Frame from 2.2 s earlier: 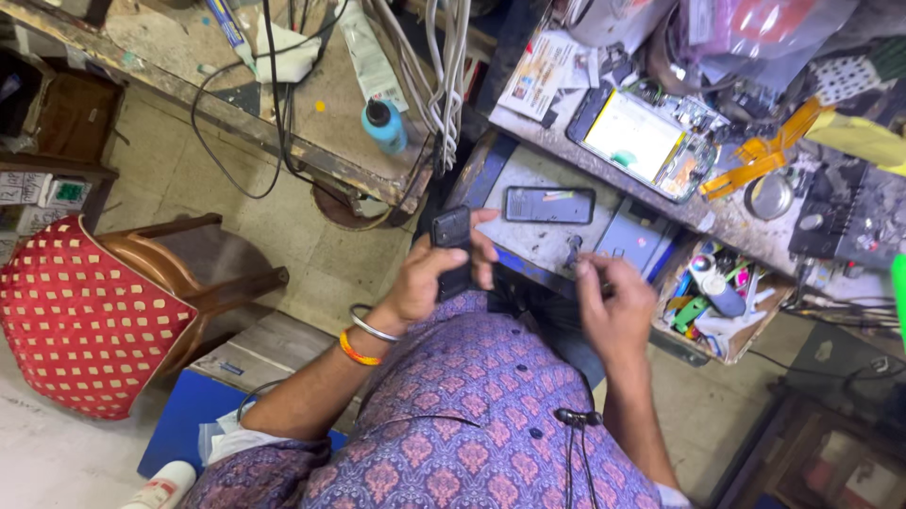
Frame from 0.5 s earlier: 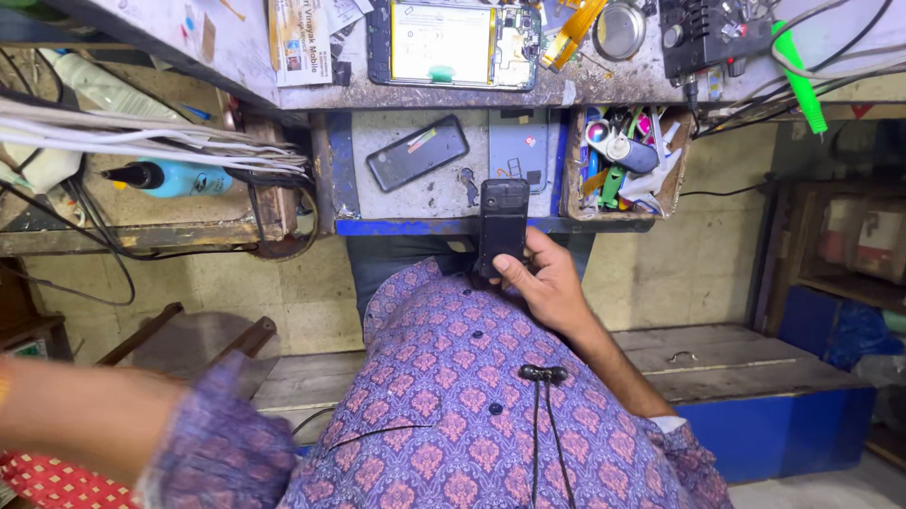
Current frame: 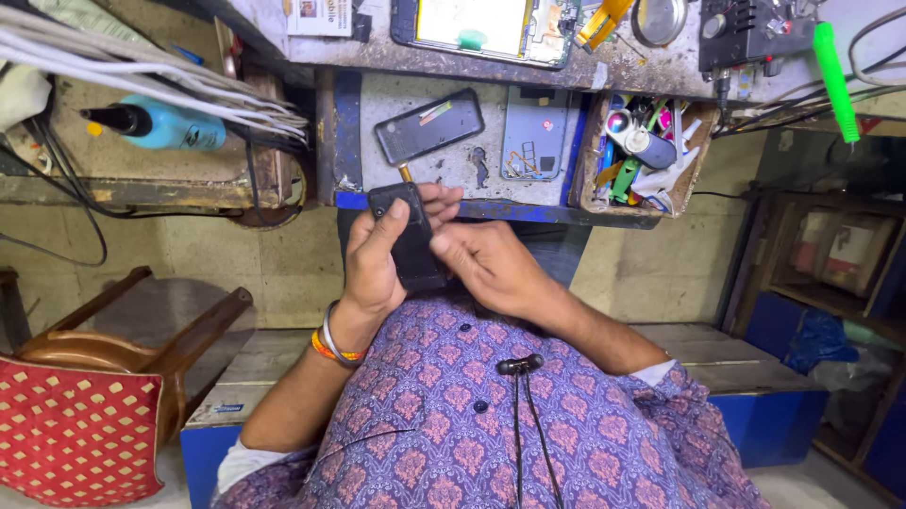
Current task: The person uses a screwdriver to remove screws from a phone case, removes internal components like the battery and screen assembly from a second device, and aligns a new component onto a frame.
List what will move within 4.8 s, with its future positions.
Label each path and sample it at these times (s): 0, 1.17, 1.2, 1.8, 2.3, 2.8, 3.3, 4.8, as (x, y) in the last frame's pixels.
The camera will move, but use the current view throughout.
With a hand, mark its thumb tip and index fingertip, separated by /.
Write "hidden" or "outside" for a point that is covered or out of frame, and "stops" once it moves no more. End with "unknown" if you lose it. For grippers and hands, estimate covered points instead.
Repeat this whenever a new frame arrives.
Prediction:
small black phone: (406, 235) (419, 245) (420, 245) (437, 246) (436, 248) (437, 247) (434, 235) (426, 217)
gold precision screwdriver: (406, 175) (468, 124) (469, 121) (486, 182) (476, 197) (511, 230) (489, 215) (478, 197)
left hand: (402, 204)/(432, 182) (420, 221)/(428, 177) (423, 223)/(432, 179) (451, 227)/(454, 185) (452, 229)/(457, 192) (455, 218)/(455, 206) (451, 214)/(455, 199) (441, 199)/(444, 188)
right hand: (431, 244)/(441, 253) (467, 128)/(476, 120) (466, 126)/(477, 120) (462, 196)/(460, 191) (472, 215)/(468, 189) (512, 240)/(538, 239) (479, 219)/(500, 211) (474, 201)/(484, 193)

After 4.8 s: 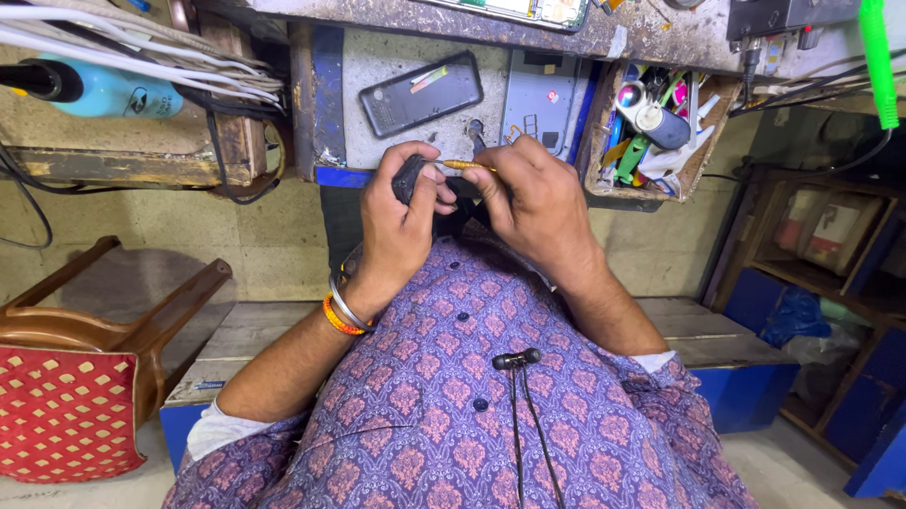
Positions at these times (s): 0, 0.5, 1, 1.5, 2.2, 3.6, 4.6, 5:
small black phone: (415, 187) (397, 236) (398, 238) (425, 245) (431, 202) (420, 186) (430, 187) (418, 187)
gold precision screwdriver: (474, 167) (449, 107) (436, 97) (467, 184) (497, 198) (464, 191) (473, 192) (467, 186)
left hand: (431, 167)/(435, 154) (409, 193)/(419, 172) (412, 194)/(423, 171) (456, 214)/(457, 161) (457, 202)/(462, 164) (436, 168)/(439, 154) (436, 168)/(434, 164) (432, 170)/(433, 165)
right hand: (469, 171)/(481, 162) (436, 124)/(445, 99) (432, 110)/(441, 92) (441, 200)/(435, 189) (485, 202)/(483, 162) (465, 198)/(474, 186) (468, 208)/(478, 179) (466, 199)/(469, 179)

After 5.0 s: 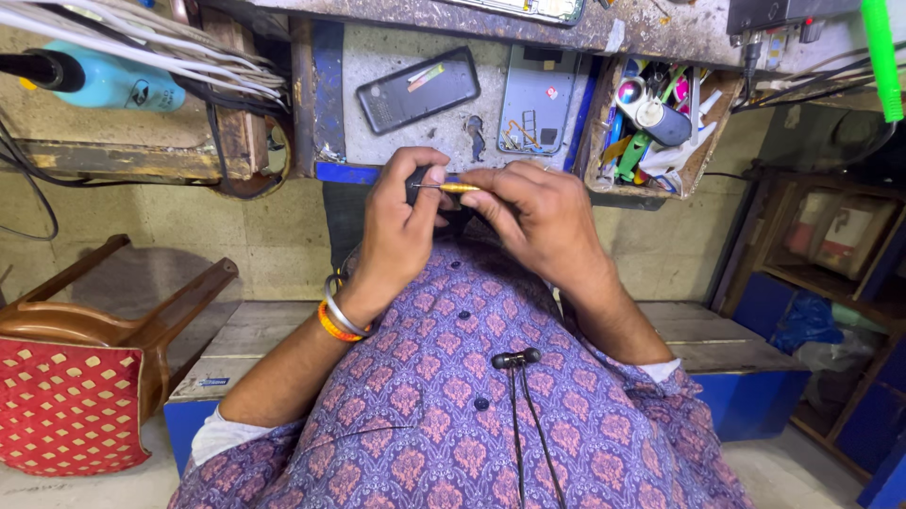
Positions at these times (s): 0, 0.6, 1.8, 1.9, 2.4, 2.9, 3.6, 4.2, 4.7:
small black phone: (422, 189) (401, 247) (428, 239) (428, 240) (427, 240) (425, 222) (423, 214) (420, 212) (421, 235)
gold precision screwdriver: (470, 188) (431, 140) (499, 186) (500, 186) (494, 177) (495, 203) (484, 201) (482, 207) (491, 220)
left hand: (437, 173)/(438, 169) (403, 258)/(395, 234) (445, 217)/(453, 175) (447, 215)/(453, 175) (444, 214)/(459, 175) (445, 200)/(446, 182) (444, 198)/(446, 184) (444, 198)/(441, 182) (440, 209)/(434, 192)
right hand: (469, 201)/(473, 182) (429, 149)/(416, 112) (460, 192)/(452, 190) (459, 194)/(455, 188) (494, 200)/(484, 164) (496, 212)/(488, 203) (497, 216)/(482, 201) (481, 224)/(484, 194) (489, 228)/(508, 212)

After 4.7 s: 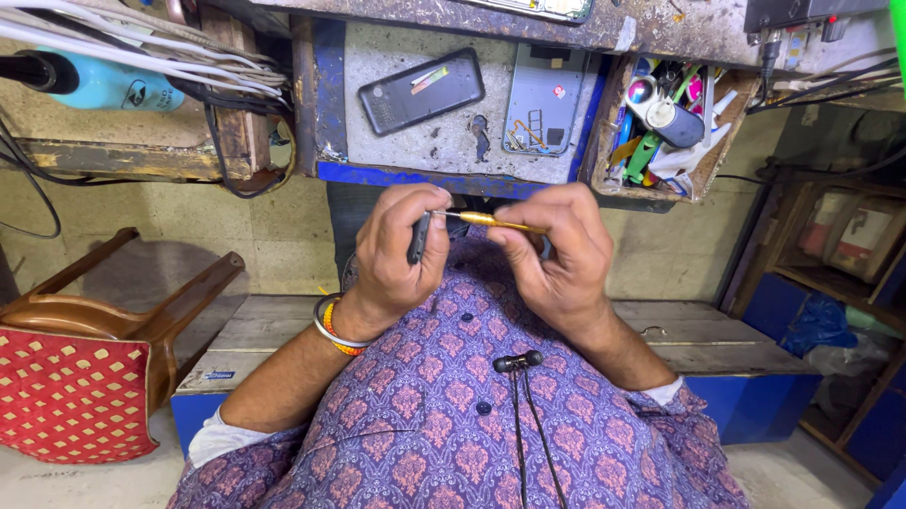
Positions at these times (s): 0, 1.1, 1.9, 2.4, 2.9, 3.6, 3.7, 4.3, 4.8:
small black phone: (419, 235) (404, 208) (381, 221) (390, 237) (423, 235) (430, 231) (430, 231) (420, 197) (417, 194)
gold precision screwdriver: (491, 221) (464, 191) (440, 126) (444, 128) (461, 176) (462, 205) (463, 205) (476, 207) (467, 198)
left hand: (439, 208)/(432, 191) (423, 190)/(420, 171) (388, 182)/(391, 158) (406, 204)/(411, 178) (457, 209)/(457, 170) (462, 218)/(464, 171) (459, 222)/(466, 169) (437, 175)/(443, 146) (436, 172)/(443, 147)
right hand: (490, 229)/(509, 212) (465, 202)/(476, 185) (445, 138)/(439, 111) (435, 123)/(436, 113) (444, 191)/(436, 184) (452, 202)/(440, 178) (454, 203)/(438, 173) (484, 215)/(471, 206) (473, 211)/(474, 190)

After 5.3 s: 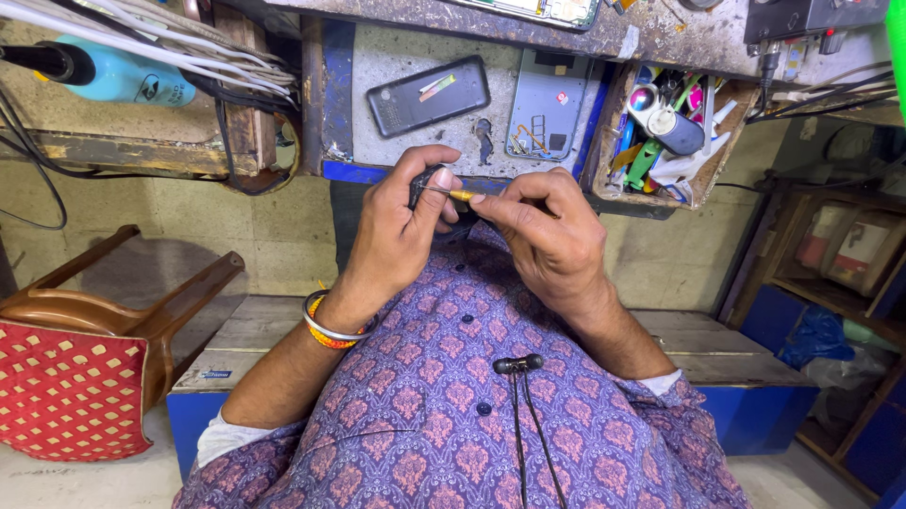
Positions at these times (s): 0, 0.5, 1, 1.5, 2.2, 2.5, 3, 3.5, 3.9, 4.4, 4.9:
small black phone: (426, 195) (425, 195) (426, 196) (426, 197) (425, 196) (426, 196) (427, 187) (429, 188) (429, 186) (428, 187) (421, 245)
gold precision screwdriver: (477, 199) (476, 199) (475, 200) (475, 201) (473, 200) (474, 202) (477, 195) (477, 195) (485, 196) (479, 195) (443, 138)
left hand: (447, 175)/(456, 155) (448, 178)/(457, 158) (448, 178)/(456, 161) (448, 178)/(458, 162) (450, 179)/(458, 161) (451, 178)/(457, 163) (449, 175)/(448, 155) (444, 173)/(445, 151) (444, 170)/(444, 151) (440, 173)/(442, 152) (412, 212)/(456, 204)
right hand: (485, 210)/(481, 201) (481, 216)/(484, 187) (480, 217)/(482, 192) (480, 216)/(483, 188) (480, 216)/(481, 196) (482, 220)/(483, 197) (478, 209)/(489, 186) (483, 192)/(493, 190) (483, 206)/(499, 188) (471, 212)/(477, 187) (443, 148)/(432, 109)

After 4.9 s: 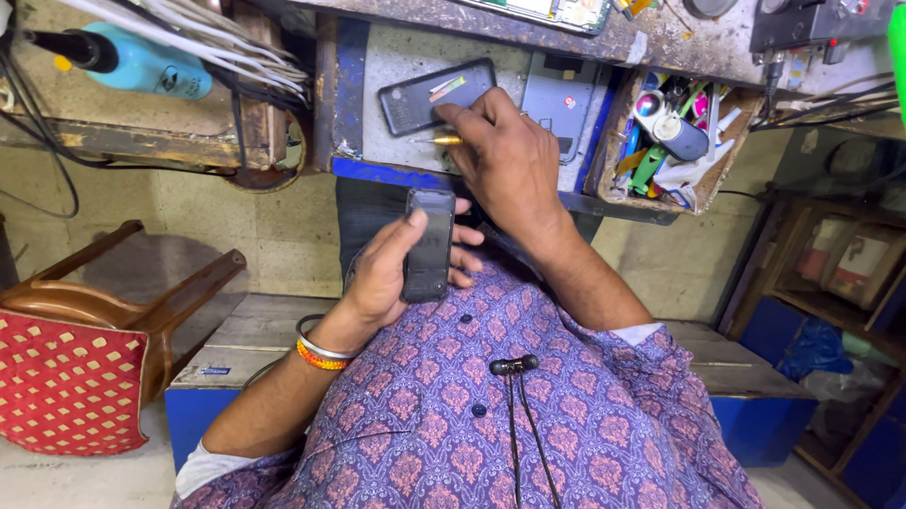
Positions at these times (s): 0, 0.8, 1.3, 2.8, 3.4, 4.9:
small black phone: (428, 246) (423, 226) (443, 241) (438, 182) (435, 181) (423, 170)
gold precision screwdriver: (452, 140) (486, 147) (472, 219) (490, 224) (484, 222) (483, 207)
left hand: (420, 214)/(462, 206) (373, 177)/(456, 177) (417, 176)/(494, 178) (460, 192)/(450, 136) (456, 190)/(446, 135) (442, 181)/(421, 123)
right hand: (451, 150)/(441, 111) (470, 153)/(464, 147) (464, 217)/(446, 211) (497, 229)/(483, 219) (488, 230)/(483, 216) (475, 224)/(486, 192)

